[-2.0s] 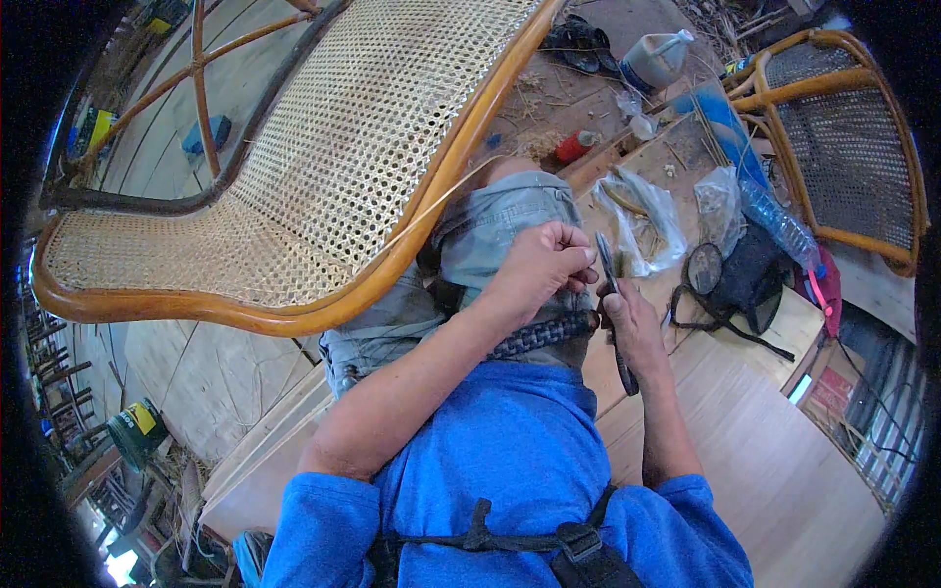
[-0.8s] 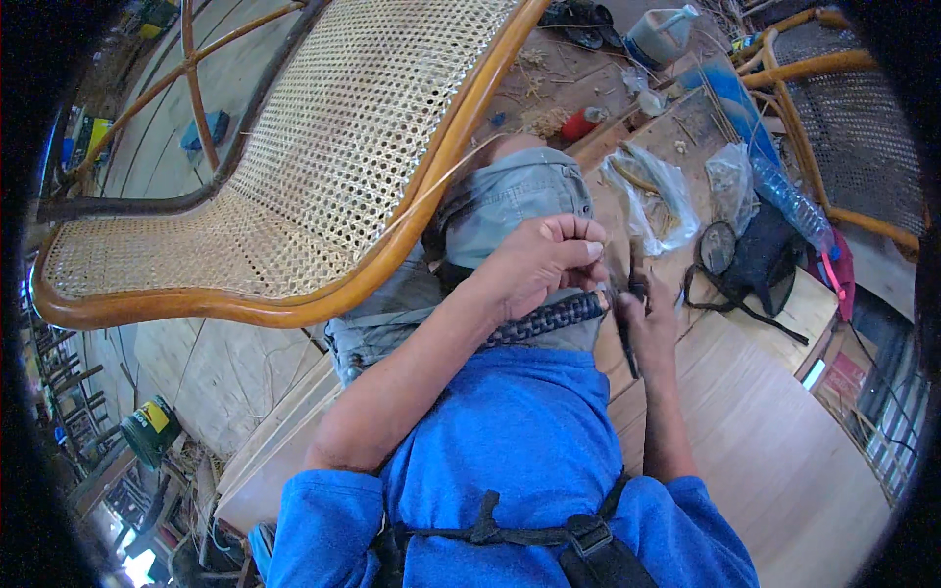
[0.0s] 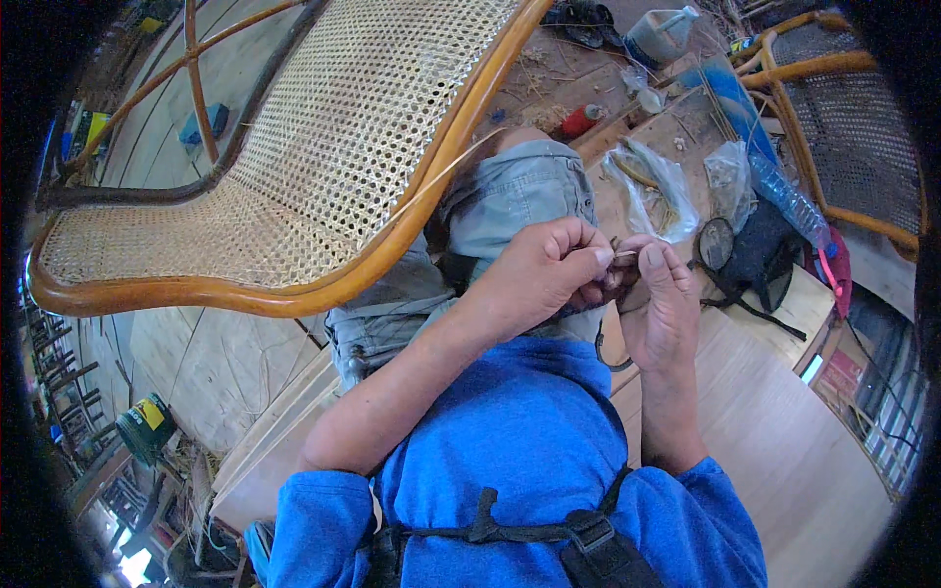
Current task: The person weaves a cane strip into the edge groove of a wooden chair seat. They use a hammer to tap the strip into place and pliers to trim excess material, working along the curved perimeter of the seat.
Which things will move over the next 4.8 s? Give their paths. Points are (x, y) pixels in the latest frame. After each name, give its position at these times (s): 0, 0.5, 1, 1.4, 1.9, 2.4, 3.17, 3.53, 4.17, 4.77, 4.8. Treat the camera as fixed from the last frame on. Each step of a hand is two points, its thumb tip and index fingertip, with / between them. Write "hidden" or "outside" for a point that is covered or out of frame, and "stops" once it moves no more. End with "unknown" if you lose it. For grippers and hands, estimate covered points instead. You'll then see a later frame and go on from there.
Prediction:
long thin cane strip: (437, 179) (437, 179) (437, 179) (437, 179) (437, 179) (437, 179) (446, 143) (445, 144) (445, 139) (456, 137) (456, 137)
small wooden peg: (623, 254) (627, 267) (625, 277) (608, 273) (567, 227) hidden hidden hidden hidden hidden hidden
left hand: (612, 254)/(611, 261) (612, 269)/(617, 279) (604, 272)/(620, 283) (585, 267)/(606, 283) (548, 229)/(551, 229) (361, 101)/(356, 97) (420, 192)/(423, 177) (418, 195)/(421, 180) (416, 187)/(425, 174) (430, 177)/(433, 172) (430, 177)/(433, 172)
right hand: (649, 252)/(632, 243) (648, 266)/(640, 253) (654, 280)/(645, 259) (642, 269)/(625, 260) (589, 224)/(578, 224) (508, 235)/(502, 233) (416, 207)/(403, 197) (414, 209)/(400, 200) (419, 215)/(403, 207) (403, 218)/(393, 201) (403, 218)/(392, 202)

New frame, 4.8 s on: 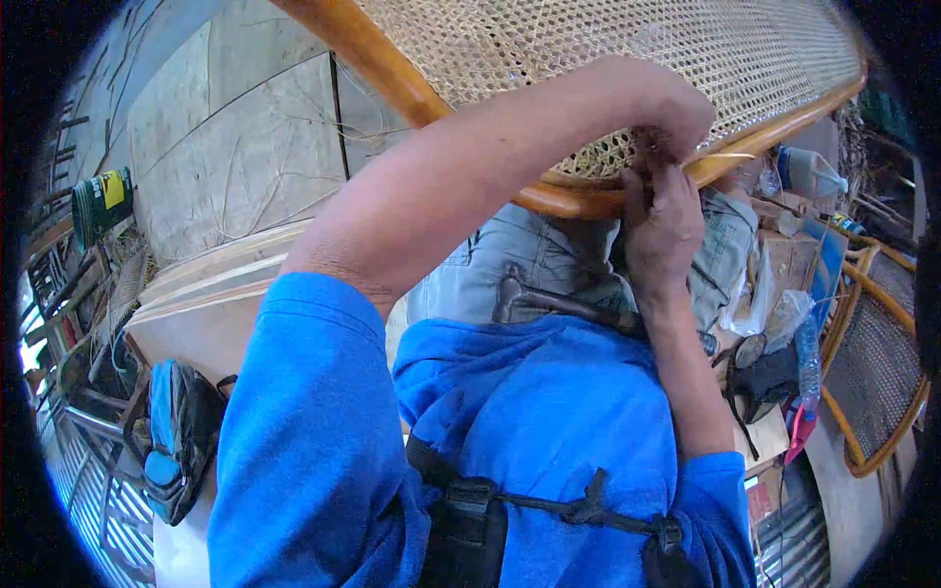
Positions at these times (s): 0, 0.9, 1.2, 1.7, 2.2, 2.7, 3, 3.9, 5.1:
hammer with black wrapped grip: (585, 310) (585, 310) (585, 310) (585, 310) (583, 311) (724, 297) (701, 268) (680, 269) (644, 320)
long thin cane strip: (715, 156) (727, 170) (727, 170) (727, 165) (710, 168) (705, 162) (704, 162) (703, 163) (684, 139)
left hand: (662, 157)/(660, 152) (672, 156)/(672, 151) (673, 155)/(672, 155) (673, 157)/(668, 158) (669, 170)/(674, 167) (668, 175)/(668, 167) (666, 172)/(664, 165) (666, 172)/(662, 161) (744, 190)/(748, 183)
right hand: (636, 175)/(641, 155) (643, 185)/(641, 166) (649, 188)/(644, 171) (640, 190)/(634, 172) (624, 278)/(634, 254) (713, 318)/(704, 326) (692, 291)/(697, 282) (678, 278)/(673, 275) (752, 301)/(751, 297)

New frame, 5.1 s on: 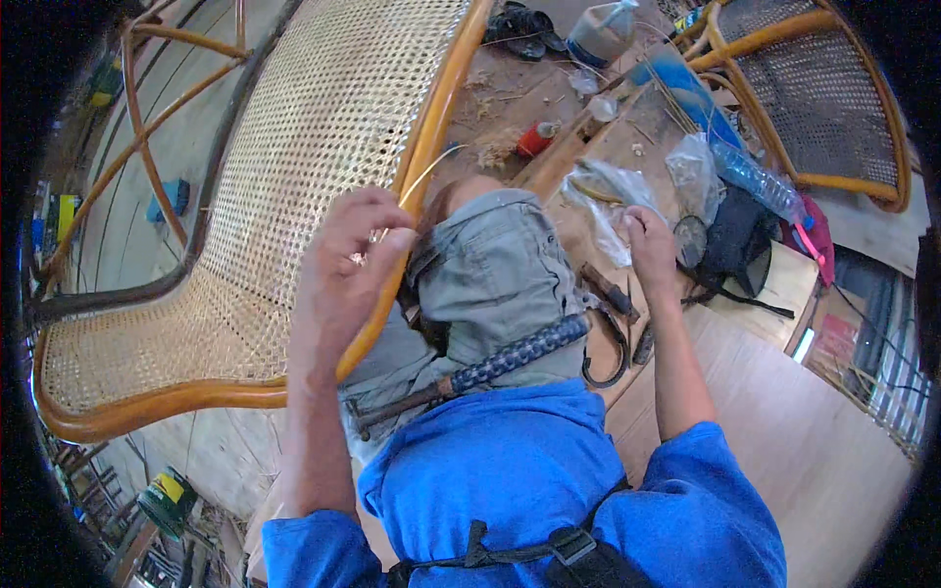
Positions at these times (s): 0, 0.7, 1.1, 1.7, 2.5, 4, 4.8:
long thin cane strip: (418, 179) (418, 179) (418, 179) (418, 179) (418, 179) (430, 175) (452, 185)
small wooden peg: hidden hidden hidden (566, 245) (536, 255) hidden hidden
left hand: (401, 237)/(404, 222) (578, 290)/(578, 278) (590, 194)/(605, 217) (483, 184)/(586, 191) (524, 228)/(560, 247) (387, 239)/(394, 226) (413, 229)/(410, 223)
right hand: (628, 218)/(627, 213) (627, 238)/(629, 228) (644, 230)/(637, 231) (594, 254)/(584, 242) (545, 252)/(536, 248) (386, 279)/(371, 275) (372, 291)/(361, 280)

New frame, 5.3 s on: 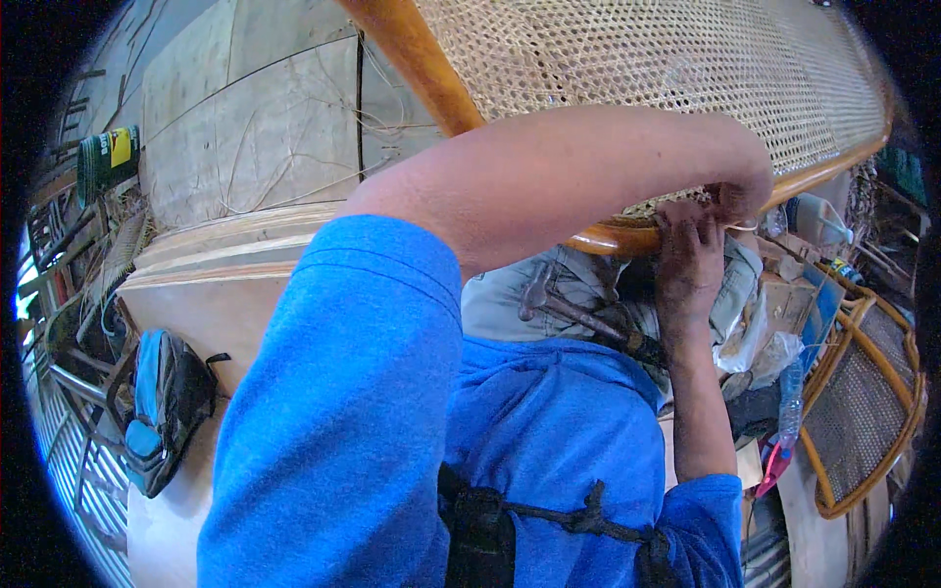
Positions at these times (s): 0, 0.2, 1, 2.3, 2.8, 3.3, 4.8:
hammer with black wrapped grip: (595, 323) (595, 323) (595, 323) (595, 323) (595, 323) (595, 323) (647, 320)
long thin cane strip: (735, 226) (737, 225) (734, 214) (709, 211) (665, 226) (668, 225) (736, 196)
left hand: (703, 211)/(700, 201) (706, 210)/(705, 201) (699, 208)/(701, 203) (643, 215)/(636, 202) (630, 216)/(632, 209) (613, 223)/(621, 217) (691, 215)/(685, 194)
right hand: (670, 228)/(668, 210) (668, 230)/(665, 212) (663, 231)/(652, 213) (696, 255)/(704, 238) (668, 258)/(670, 248) (666, 268)/(670, 259) (670, 352)/(674, 341)

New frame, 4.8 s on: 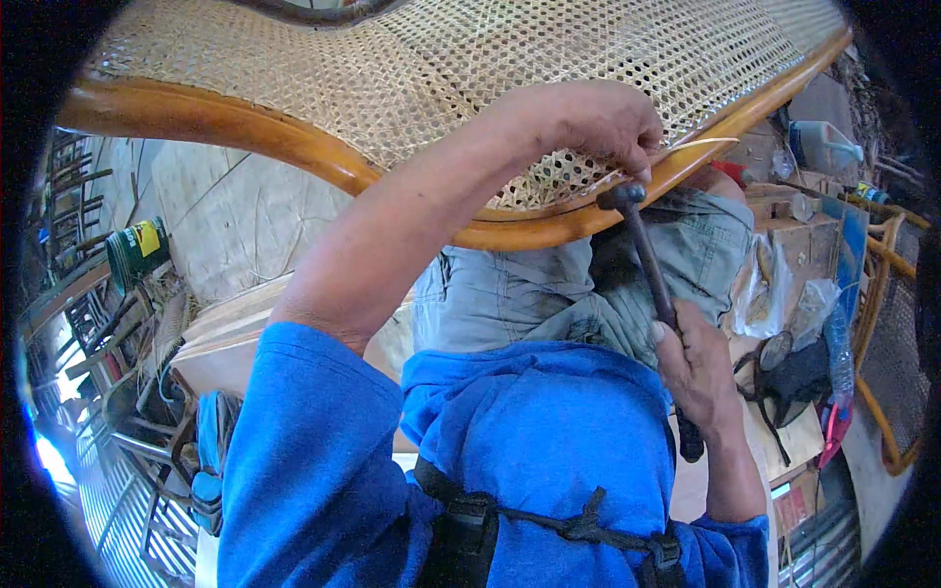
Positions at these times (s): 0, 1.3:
hammer with black wrapped grip: (662, 301) (678, 288)
left hand: (643, 181)/(634, 161) (619, 168)/(592, 125)
right hand: (655, 333)/(663, 320) (665, 314)/(673, 303)

